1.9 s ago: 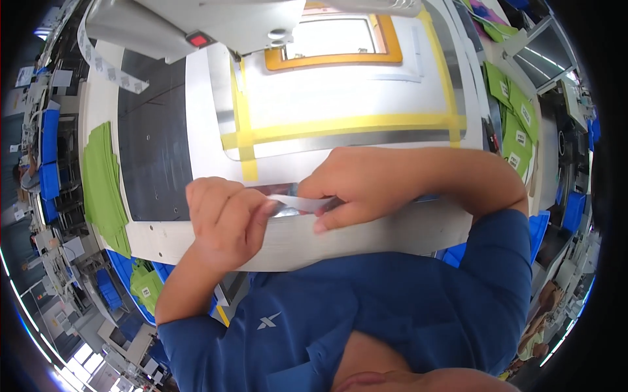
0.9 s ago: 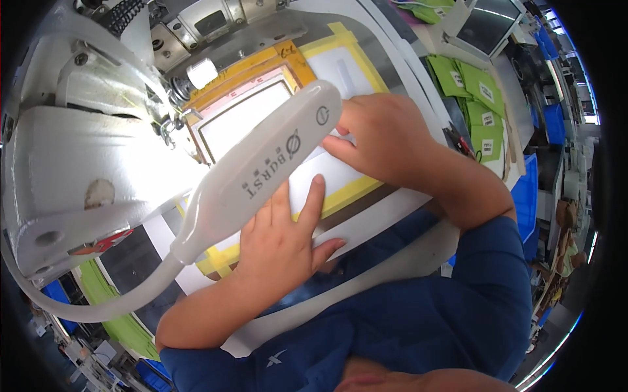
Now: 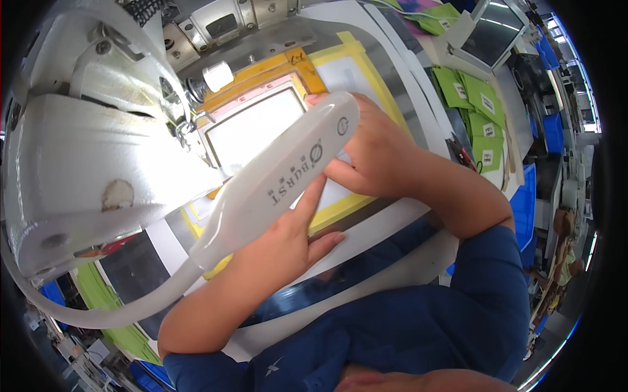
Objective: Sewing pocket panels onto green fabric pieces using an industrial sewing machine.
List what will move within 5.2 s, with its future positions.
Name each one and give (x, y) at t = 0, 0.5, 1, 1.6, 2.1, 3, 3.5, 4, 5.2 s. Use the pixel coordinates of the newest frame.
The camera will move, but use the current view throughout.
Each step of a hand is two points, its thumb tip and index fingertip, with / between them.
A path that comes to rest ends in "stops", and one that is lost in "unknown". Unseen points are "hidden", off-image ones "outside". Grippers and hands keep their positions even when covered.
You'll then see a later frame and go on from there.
long green fabric piece: (108, 306) (108, 306) (108, 306) (106, 304) (102, 240) (166, 224) (246, 134) (261, 115) (258, 132)
left hand: (336, 237)/(321, 171) (314, 244)/(292, 182) (143, 272)/(129, 263) (106, 292)/(99, 281) (147, 279)/(127, 260) (205, 278)/(168, 253) (234, 250)/(198, 208) (261, 259)/(212, 209) (276, 271)/(238, 216)
right hand: (323, 156)/(314, 131) (318, 160)/(306, 135) (284, 170)/(270, 154) (343, 207)/(317, 174) (312, 242)/(286, 218) (271, 237)/(260, 213) (371, 168)/(364, 139) (377, 168)/(377, 154) (370, 183)/(378, 172)

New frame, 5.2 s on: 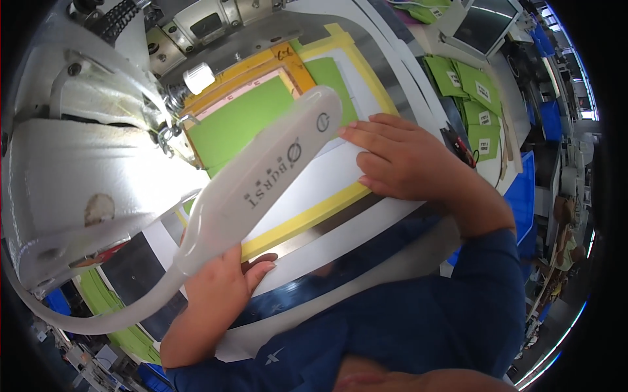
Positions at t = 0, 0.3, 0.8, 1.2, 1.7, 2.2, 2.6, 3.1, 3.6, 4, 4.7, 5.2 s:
long green fabric piece: (247, 129) (253, 122) (249, 118) (252, 132) (251, 130) (283, 129) (257, 126) (245, 126) (264, 172) stops
green pocket panel with white label: (446, 76) (446, 76) (446, 76) (446, 76) (446, 76) (446, 76) (446, 76) (456, 78) hidden hidden (210, 167) (212, 165)
left hand: (274, 268)/(233, 215) (270, 269)/(231, 220) (266, 266)/(226, 221) (277, 258)/(237, 213) (276, 261)/(241, 214) (253, 235)/(217, 180) (214, 232)/(178, 186) (264, 240)/(222, 203) (264, 228)/(230, 185) (248, 219)/(216, 177) (243, 221)/(206, 182) (222, 225)/(197, 195)
right hand: (364, 175)/(372, 163) (368, 174)/(374, 162) (361, 172)/(365, 160) (376, 172)/(383, 160) (374, 171)/(379, 160) (357, 181)/(362, 164) (465, 76)/(467, 73) (466, 82)/(473, 81) (253, 133)/(260, 117) (236, 148)/(234, 132) (220, 134)/(209, 124) (222, 129)/(208, 122)

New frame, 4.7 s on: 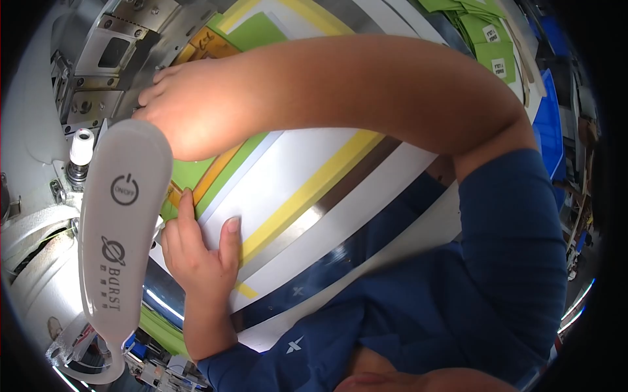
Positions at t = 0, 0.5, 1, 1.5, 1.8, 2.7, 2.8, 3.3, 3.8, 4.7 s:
green pocket panel with white label: (191, 171) (193, 169) (194, 160) (198, 159) (201, 155) hidden hidden hidden hidden (240, 151)
left hand: (233, 219)/(186, 193) (216, 228)/(182, 209) (221, 217)/(185, 193) (230, 216)/(188, 191) (232, 212)/(190, 189) (315, 205)/(257, 155) (318, 208)/(260, 157) (331, 211)/(259, 152) (319, 207)/(241, 149) (345, 249)/(290, 180)
right hand: (182, 141)/(170, 135) (183, 135)/(167, 134) (174, 129)/(161, 130) (180, 130)/(164, 127) (180, 138)/(163, 134) (208, 135)/(178, 132) (209, 139)/(180, 134) (211, 145)/(182, 132) (200, 108)/(178, 116) (217, 147)/(200, 138)

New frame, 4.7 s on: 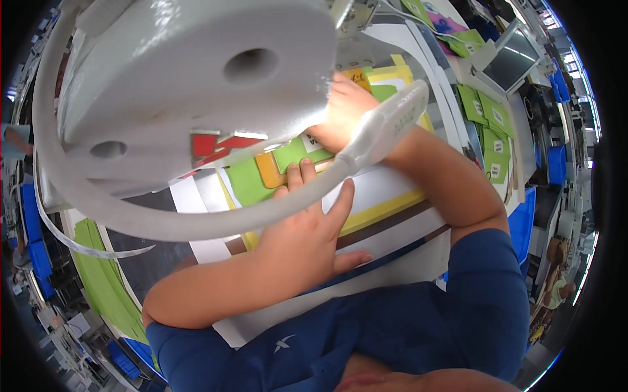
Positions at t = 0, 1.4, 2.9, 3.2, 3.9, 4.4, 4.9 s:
green pocket panel with white label: (306, 147) (306, 136) (334, 151) (326, 149) (341, 152) (355, 158) (343, 152)
left hand: (361, 255)/(347, 183) (327, 225)/(323, 160) (317, 173)/(313, 145) (309, 157)/(304, 153) (331, 166)/(332, 131) (334, 169)/(331, 124) (346, 174)/(347, 122)
right hand: (300, 132)/(289, 117) (368, 157)/(365, 135) (373, 108)/(369, 96) (360, 125)/(351, 106) (353, 122)/(357, 126) (358, 118)/(360, 114) (356, 104)/(362, 106)

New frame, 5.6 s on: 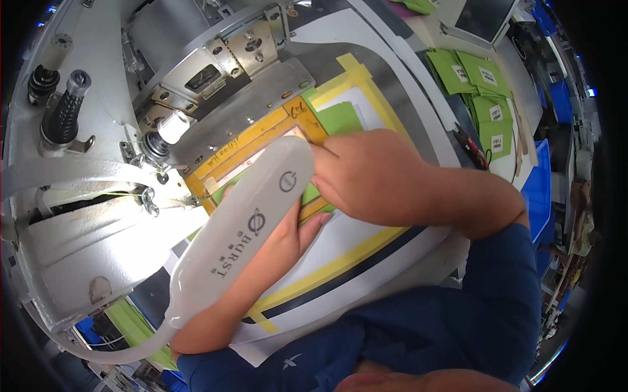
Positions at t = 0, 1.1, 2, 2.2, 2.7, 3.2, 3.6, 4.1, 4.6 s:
green pocket panel with white label: (309, 193) (282, 173) (284, 173) (285, 178) (276, 181) (255, 211) (241, 219) (238, 215) (232, 226)
left hand: (315, 218)/(295, 166) (310, 225)/(271, 193) (293, 230)/(272, 190) (274, 228)/(267, 191) (267, 229)/(257, 198) (270, 257)/(236, 211) (244, 235)/(216, 211) (242, 226)/(227, 210) (239, 234)/(223, 221)
right hand: (326, 182)/(328, 165) (330, 180)/(332, 176) (333, 178)/(334, 176) (332, 187)/(335, 186) (326, 190)/(324, 188) (281, 210)/(271, 194) (262, 217)/(250, 204) (302, 242)/(285, 230) (301, 258)/(281, 245)

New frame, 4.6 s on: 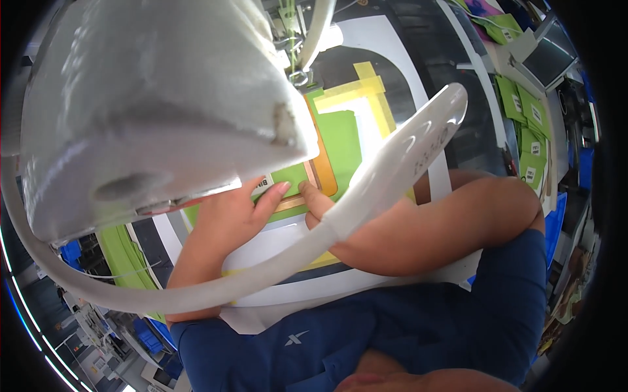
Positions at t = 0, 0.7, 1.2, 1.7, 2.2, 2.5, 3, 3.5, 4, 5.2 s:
long green fabric piece: (286, 213) (286, 213) (286, 213) (286, 213) (286, 213) (286, 213) (286, 213) (286, 213) (336, 145) (141, 273)
green pocket panel with white label: (270, 182) (261, 178) (258, 176) (248, 133) (235, 114) (235, 114) (233, 122) (233, 122) (233, 122) (128, 261)
left hand: (284, 189)/(267, 172) (280, 194)/(265, 161) (273, 193)/(259, 162) (254, 174)/(233, 153) (230, 151)/(215, 131) (235, 151)/(221, 132) (199, 162)/(190, 150) (181, 156)/(174, 143) (212, 154)/(204, 134) (120, 267)/(124, 271)
right hand: (343, 230)/(327, 211) (338, 236)/(316, 215) (328, 238)/(309, 218) (306, 222)/(289, 203) (311, 219)/(289, 192) (318, 226)/(294, 193) (329, 230)/(314, 216) (355, 254)/(335, 220) (411, 261)/(363, 231) (379, 238)/(358, 214)

